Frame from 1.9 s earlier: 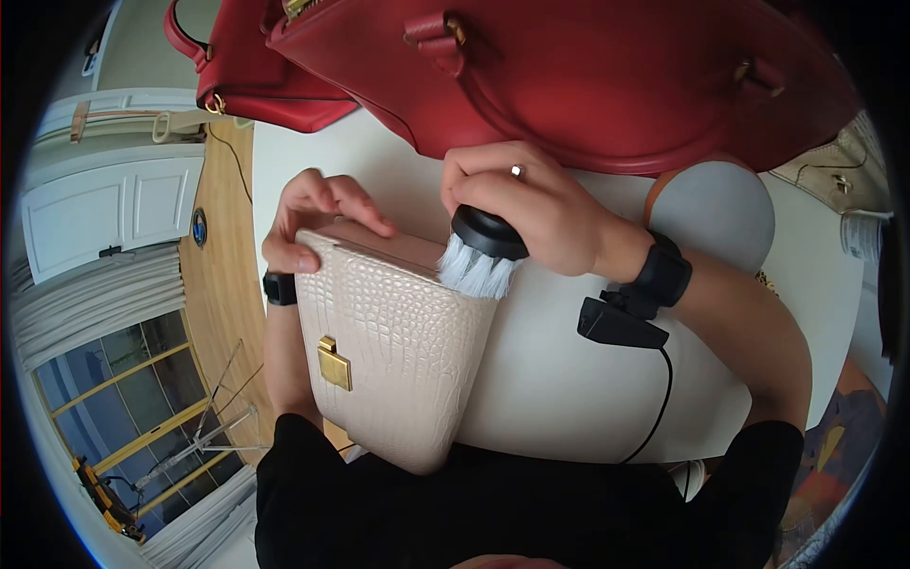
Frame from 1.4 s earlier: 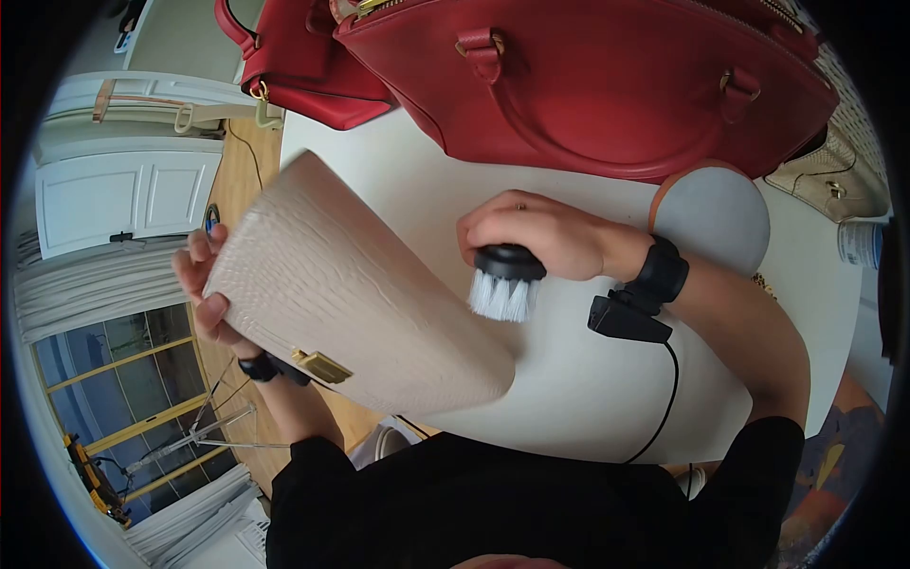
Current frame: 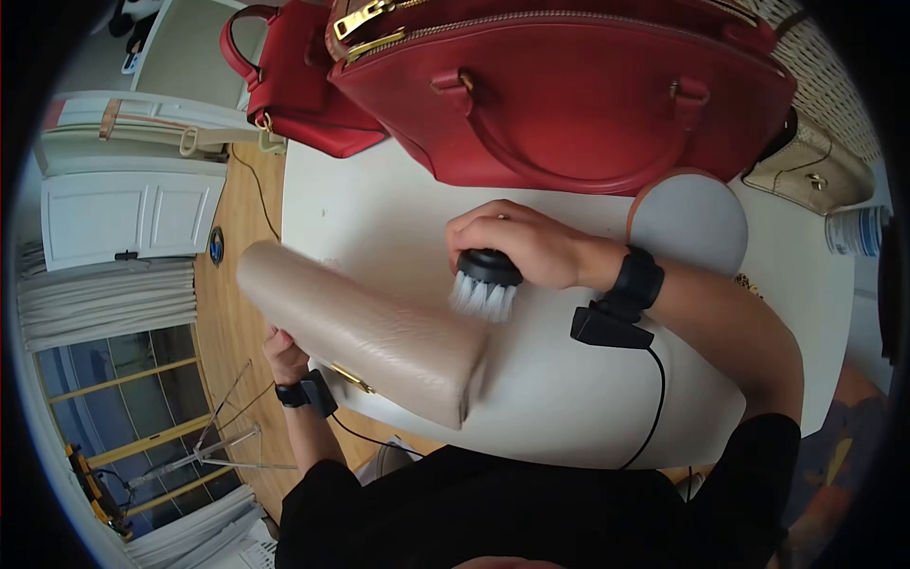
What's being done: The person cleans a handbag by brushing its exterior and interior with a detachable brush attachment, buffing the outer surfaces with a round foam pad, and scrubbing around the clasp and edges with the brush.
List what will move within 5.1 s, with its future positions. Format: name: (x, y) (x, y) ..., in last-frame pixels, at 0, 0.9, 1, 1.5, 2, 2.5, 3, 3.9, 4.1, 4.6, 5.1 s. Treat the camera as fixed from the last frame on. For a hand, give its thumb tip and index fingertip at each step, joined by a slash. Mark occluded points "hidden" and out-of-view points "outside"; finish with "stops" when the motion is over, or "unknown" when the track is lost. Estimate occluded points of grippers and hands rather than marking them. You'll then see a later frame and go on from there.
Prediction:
beige crocodile-pattern handbag: (370, 334) (353, 270) (352, 276) (358, 281) (357, 275) (347, 287) (339, 273) stops
black brush attachment with white bristles: (485, 282) (469, 229) (470, 229) (432, 257) (425, 263) (425, 246) (424, 236) (433, 250) (412, 272) (420, 266) (426, 249)
left hand: (280, 335)/(293, 288) (264, 367)/(244, 306) (309, 404)/(267, 308) (299, 352)/(288, 238) (295, 149)/(352, 139) (309, 153)/(347, 166) (324, 149)/(364, 183) (334, 138)/(372, 181) (340, 138)/(375, 182) (336, 136)/(374, 182) (322, 134)/(359, 185)
right hand: (461, 236)/(468, 274) (461, 174)/(483, 215) (455, 180)/(471, 212) (424, 287)/(442, 230) (425, 309)/(432, 240) (428, 289)/(432, 230) (440, 267)/(420, 207) (449, 272)/(419, 227) (432, 289)/(402, 245) (437, 292)/(417, 241) (443, 272)/(420, 225)

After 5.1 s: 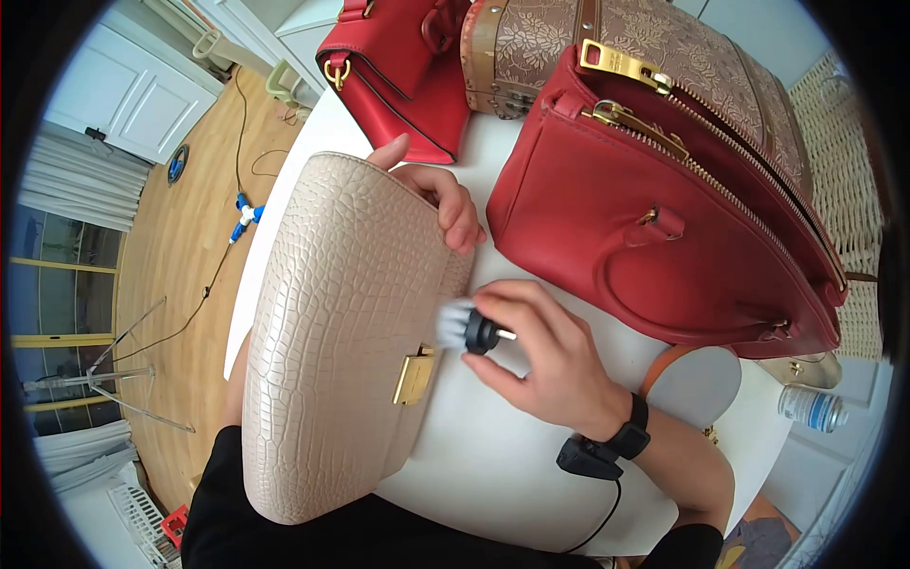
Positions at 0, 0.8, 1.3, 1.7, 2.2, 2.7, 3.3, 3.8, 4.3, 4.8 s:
black brush attachment with white bristles: (469, 329) (465, 366) (471, 363) (462, 397) (459, 399) (463, 388) (460, 371) (481, 345) (493, 337) (472, 382)
left hand: (401, 128)/(429, 225) (411, 131)/(434, 230) (407, 131)/(436, 226) (410, 133)/(443, 231) (410, 134)/(437, 229) (412, 144)/(424, 225) (423, 161)/(428, 220) (430, 161)/(433, 214) unknown
right hand: (472, 356)/(478, 304) (459, 396)/(472, 339) (459, 396)/(473, 335) (455, 432)/(454, 373) (448, 434)/(460, 370) (455, 419)/(465, 357) (461, 397)/(465, 350) (466, 383)/(472, 335) (476, 374)/(495, 322) (463, 402)/(474, 351)

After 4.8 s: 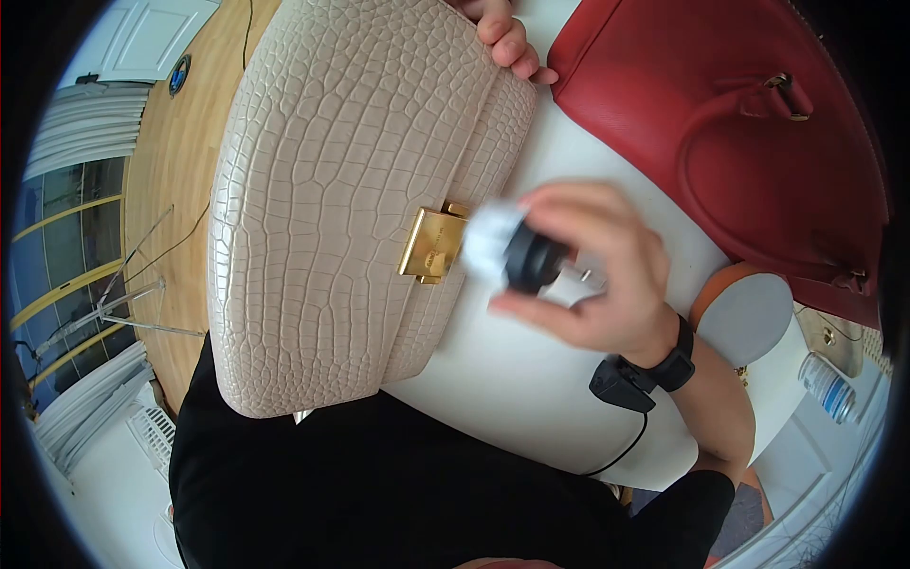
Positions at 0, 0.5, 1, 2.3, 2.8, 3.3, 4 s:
black brush attachment with white bristles: (516, 252) (537, 228) (532, 249) (549, 224) (548, 213) (550, 219) (531, 259)
left hand: outside/(478, 27) outside/(470, 27) outside/(461, 24) outside/(515, 20) outside/(512, 21) unknown
right hand: (499, 279)/(526, 205) (510, 262)/(555, 182) (495, 297)/(533, 223) (502, 269)/(535, 179) (515, 245)/(535, 161) (516, 257)/(522, 176) (509, 296)/(504, 220)

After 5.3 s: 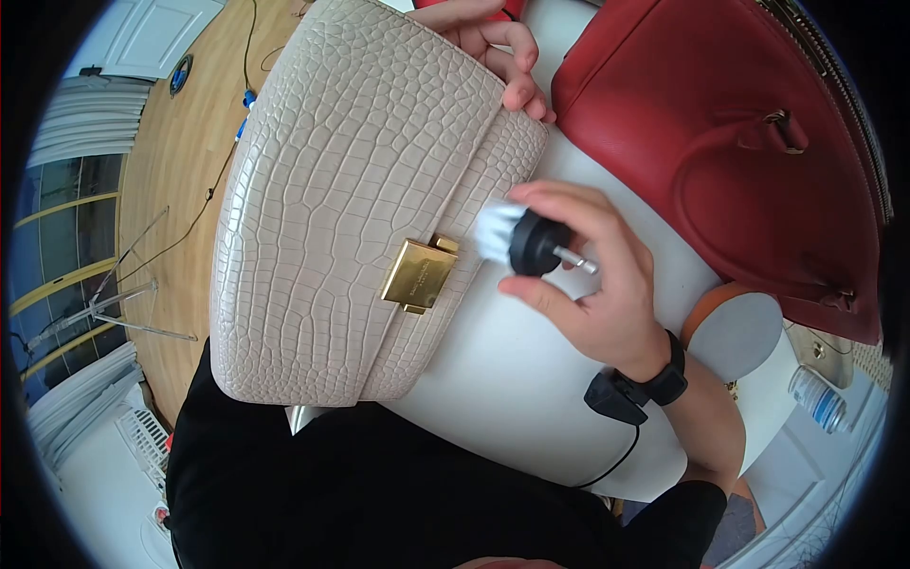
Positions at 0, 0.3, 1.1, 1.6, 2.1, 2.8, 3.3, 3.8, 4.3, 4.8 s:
black brush attachment with white bristles: (523, 239) (532, 253) (548, 218) (522, 249) (537, 229) (493, 319) (509, 316) (489, 304) (501, 288) (501, 276)
left hand: outside/(524, 53) outside/(525, 49) outside/(523, 53) outside/(510, 37) outside/(507, 34) outside/(508, 36) outside/(512, 33) outside/(506, 31) outside/(511, 27) (488, 1)/(515, 32)
right hand: (498, 290)/(523, 202) (508, 282)/(540, 201) (513, 260)/(553, 184) (501, 286)/(533, 216) (510, 267)/(541, 206) (483, 342)/(486, 281) (488, 342)/(507, 269) (483, 330)/(497, 268) (488, 320)/(491, 264) (486, 321)/(512, 259)

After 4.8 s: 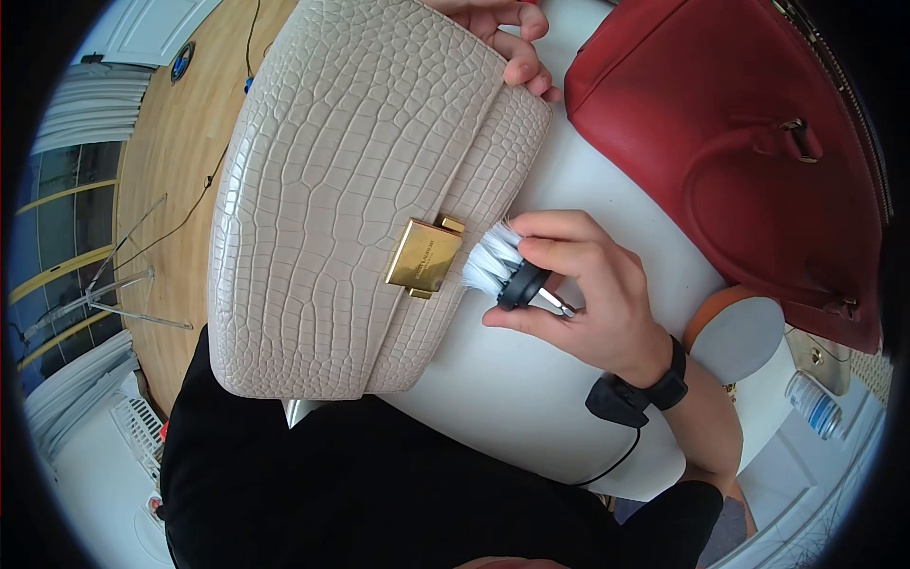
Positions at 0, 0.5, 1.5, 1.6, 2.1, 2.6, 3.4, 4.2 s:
black brush attachment with white bristles: (509, 269) (529, 267) (543, 255) (549, 250) (563, 209) (541, 227) (527, 241) (538, 248)
right hand: (492, 315)/(522, 252) (513, 281)/(521, 229) (513, 277)/(560, 202) (505, 281)/(548, 193) (528, 252)/(569, 163) (526, 255)/(535, 190) (525, 258)/(527, 194) (495, 285)/(527, 172)

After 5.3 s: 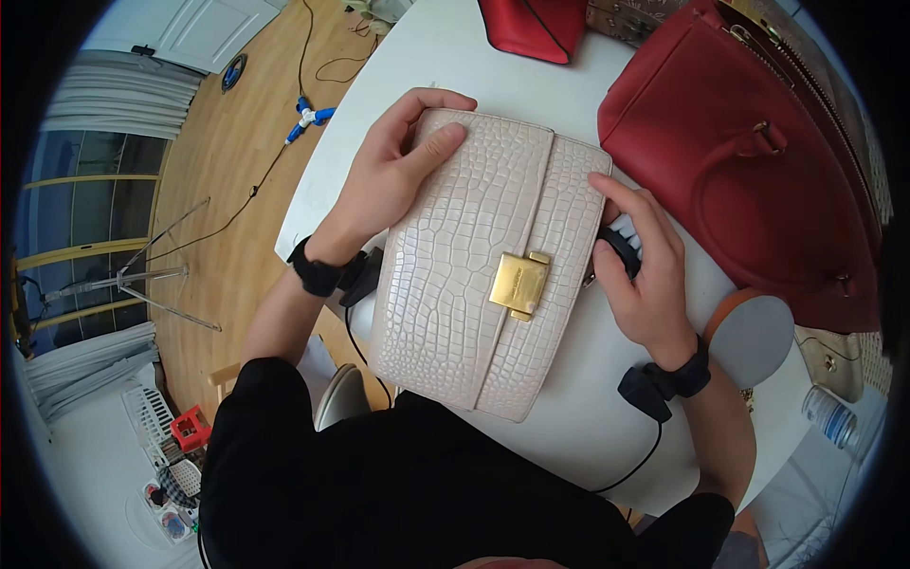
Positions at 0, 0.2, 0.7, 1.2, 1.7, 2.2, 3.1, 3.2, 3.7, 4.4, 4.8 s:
left hand: (464, 139)/(469, 113) (469, 208)/(489, 159) (500, 315)/(529, 253) (499, 308)/(529, 251) (500, 308)/(529, 251) (497, 301)/(536, 250) (493, 303)/(531, 252) (492, 304)/(533, 254) (493, 307)/(544, 252) (508, 322)/(545, 265) (513, 328)/(546, 273)

